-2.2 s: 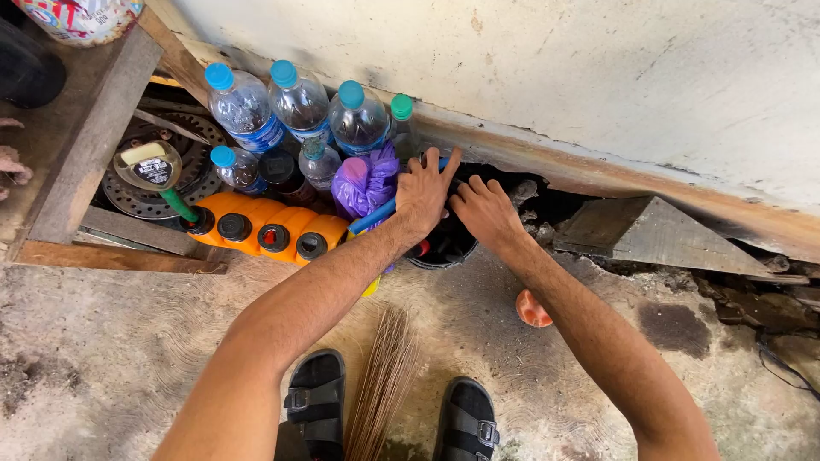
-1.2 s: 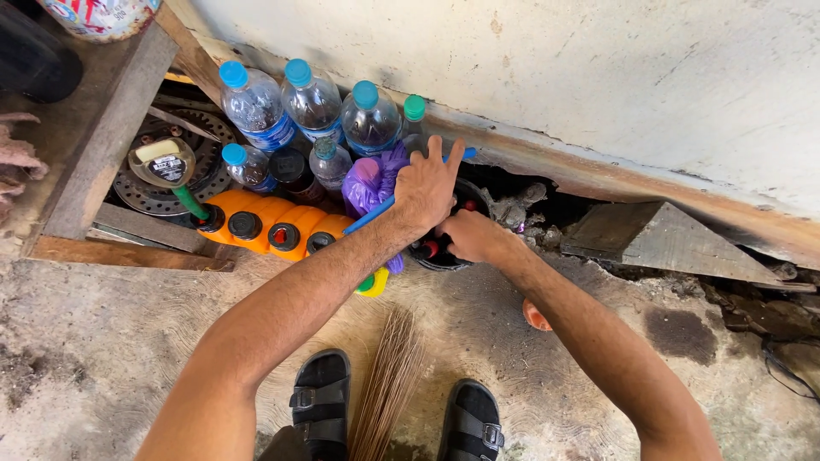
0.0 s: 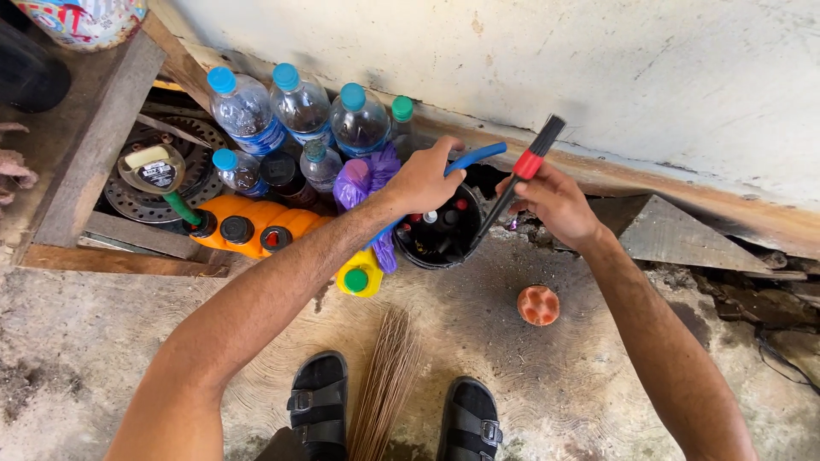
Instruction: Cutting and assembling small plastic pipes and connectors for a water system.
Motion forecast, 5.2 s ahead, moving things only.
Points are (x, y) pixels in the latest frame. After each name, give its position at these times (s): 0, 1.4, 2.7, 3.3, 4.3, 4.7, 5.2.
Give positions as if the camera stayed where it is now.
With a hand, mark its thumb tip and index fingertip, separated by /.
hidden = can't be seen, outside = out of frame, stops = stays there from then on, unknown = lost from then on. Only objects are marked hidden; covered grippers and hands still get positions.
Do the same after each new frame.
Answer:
blue hose: (442, 172) (498, 298) stops
slim black brush with red collar: (518, 182) (498, 290) (512, 313) stops
large black brush with red collar: hidden (421, 225) hidden (499, 225) (515, 301) (499, 291) (482, 284)
medium black brush with red collar: hidden hidden hidden (552, 250) (538, 308) (521, 294) (523, 288)
left hand: (462, 174)/(457, 144) (495, 301)/(487, 280) (423, 228)/(413, 217) (543, 218)/(525, 205) (555, 271)/(535, 265) (525, 273)/(515, 262) (526, 286)/(517, 278)
right hand: (520, 185)/(512, 174) (499, 292)/(511, 279) (470, 245)/(469, 241) (587, 243)/(578, 227) (557, 280)/(559, 281) (538, 264)/(546, 246) (533, 245)/(535, 235)

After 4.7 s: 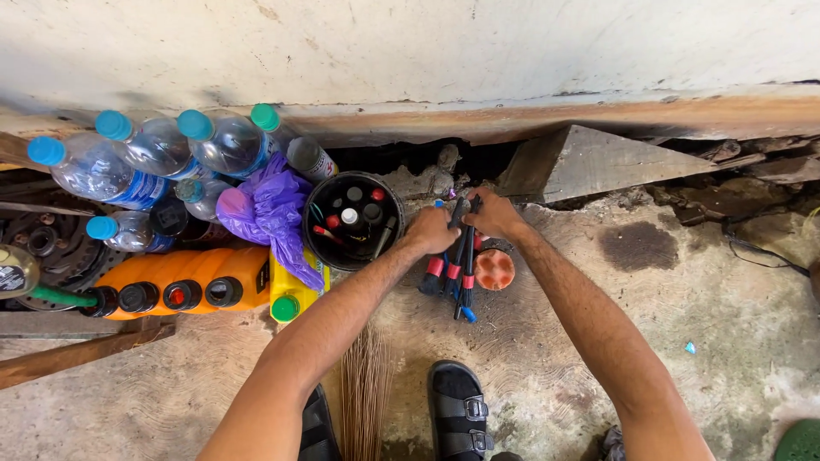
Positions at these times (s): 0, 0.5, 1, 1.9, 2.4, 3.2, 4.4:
large black brush with red collar: (439, 257) (390, 259) stops
medium black brush with red collar: (456, 256) (445, 252) (389, 266) stops
left hand: (457, 232)/(447, 223) (440, 254)/(431, 247) (308, 219)/(311, 213) (323, 244)/(319, 245) (325, 243)/(320, 243) (321, 233)/(320, 232) (329, 238)/(325, 239)
right hand: (466, 220)/(473, 198) (448, 203)/(450, 191) (371, 232)/(368, 237) (374, 249)/(383, 251) (375, 249)/(376, 251) (369, 240)/(360, 241) (305, 187)/(295, 180)

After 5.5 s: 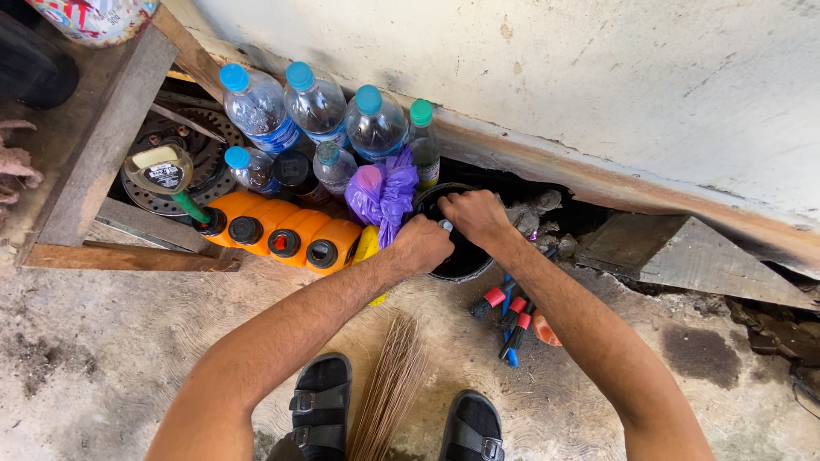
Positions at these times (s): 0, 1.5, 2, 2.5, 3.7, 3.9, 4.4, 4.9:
small black brush with red collar: hidden hidden hidden (422, 236) (511, 213) (499, 210) (488, 212) (477, 213)
green toothbrush: hidden hidden hidden hidden (425, 190) (427, 198) (426, 199) (443, 199)
left hand: (431, 255)/(426, 253) (421, 208)/(419, 204) (420, 206)/(412, 206) (416, 205)/(412, 204) (428, 172)/(413, 162) (431, 181)/(415, 169) (431, 184)/(416, 173) (445, 181)/(430, 175)
right hand: (454, 212)/(449, 205) (467, 227)/(472, 214) (435, 236)/(439, 229) (421, 248)/(413, 234) (480, 236)/(480, 235) (470, 241)/(473, 241) (471, 227)/(477, 231) (494, 216)/(477, 207)

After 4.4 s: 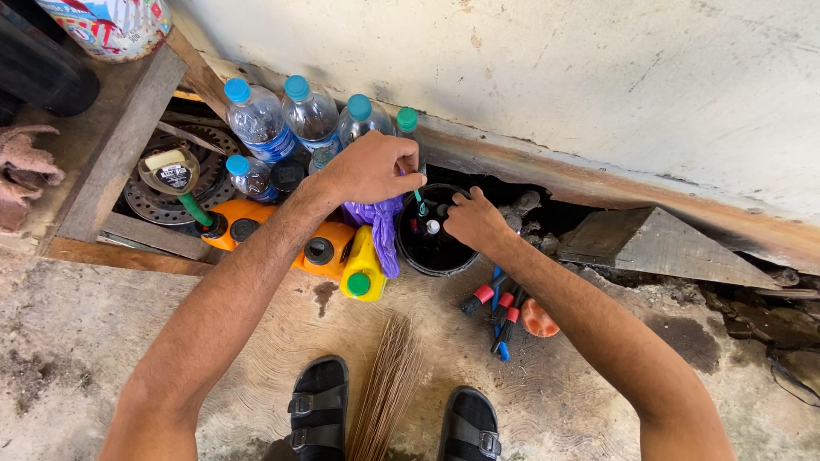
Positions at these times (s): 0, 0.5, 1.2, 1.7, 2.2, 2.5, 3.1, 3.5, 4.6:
small black brush with red collar: (477, 215) (467, 216) (460, 222) stops
green toothbrush: (418, 196) (433, 194) (505, 215) (477, 242) hidden hidden hidden hidden hidden
left hand: (421, 182)/(407, 174) (433, 178)/(420, 174) (448, 228)/(441, 220) (440, 255)/(441, 251) (443, 252)/(439, 252) (441, 253)/(437, 253) (465, 251)/(457, 242) (508, 264)/(503, 262) (496, 278)/(502, 272)
right hand: (462, 227)/(467, 231) (481, 213)/(466, 206) (532, 229)/(536, 220) (495, 239)/(493, 240) (482, 235)/(474, 230) (486, 233)/(478, 230) (520, 237)/(516, 226) (552, 282)/(549, 275) (517, 303)/(506, 290)

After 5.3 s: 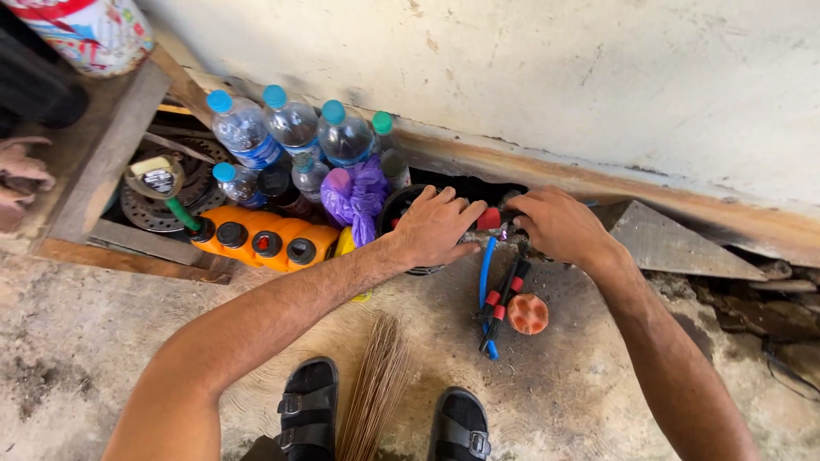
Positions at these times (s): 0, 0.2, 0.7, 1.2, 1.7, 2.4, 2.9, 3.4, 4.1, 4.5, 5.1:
large black brush with red collar: (497, 215) (459, 200) (323, 185) (69, 242) outside outside outside outside outside outside outside
pinkish-brown rag: (19, 175) (19, 175) (19, 175) (19, 175) outside outside outside outside outside outside outside
left hand: (475, 251)/(477, 206) (430, 222)/(428, 192) (301, 226)/(275, 194) (54, 298)/(2, 274) outside outside outside outside outside outside outside
right hand: (519, 222)/(508, 207) (470, 211)/(467, 189) (330, 199)/(314, 179) (133, 211)/(81, 178) outside outside outside outside outside outside outside

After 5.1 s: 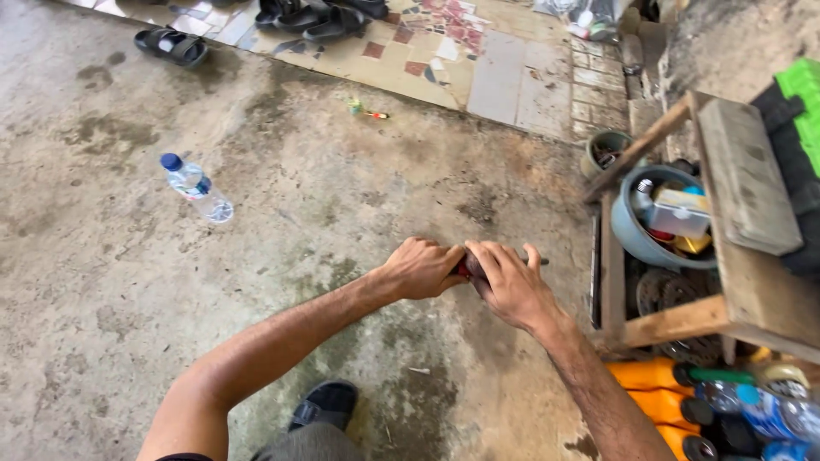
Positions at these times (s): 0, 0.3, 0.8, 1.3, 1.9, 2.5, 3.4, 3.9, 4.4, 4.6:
large black brush with red collar: (474, 266) (434, 247) (368, 208) (362, 184) (398, 206) (456, 226) (538, 289) (723, 410) outside outside
pinkish-brown rag: (475, 265) (440, 248) (417, 198) (353, 195) (433, 178) (431, 223) (615, 320) outside outside outside
left hand: (468, 281)/(451, 261) (420, 263)/(410, 246) (346, 222)/(349, 220) (345, 208)/(354, 220) (378, 224)/(376, 236) (430, 235)/(416, 230) (506, 292)/(501, 268) (680, 405)/(673, 359) outside outside
right hand: (478, 279)/(471, 242) (441, 257)/(437, 232) (426, 197)/(414, 184) (349, 190)/(346, 198) (435, 164)/(428, 168) (409, 247)/(431, 193) (607, 329)/(617, 308) outside/(785, 441) outside outside

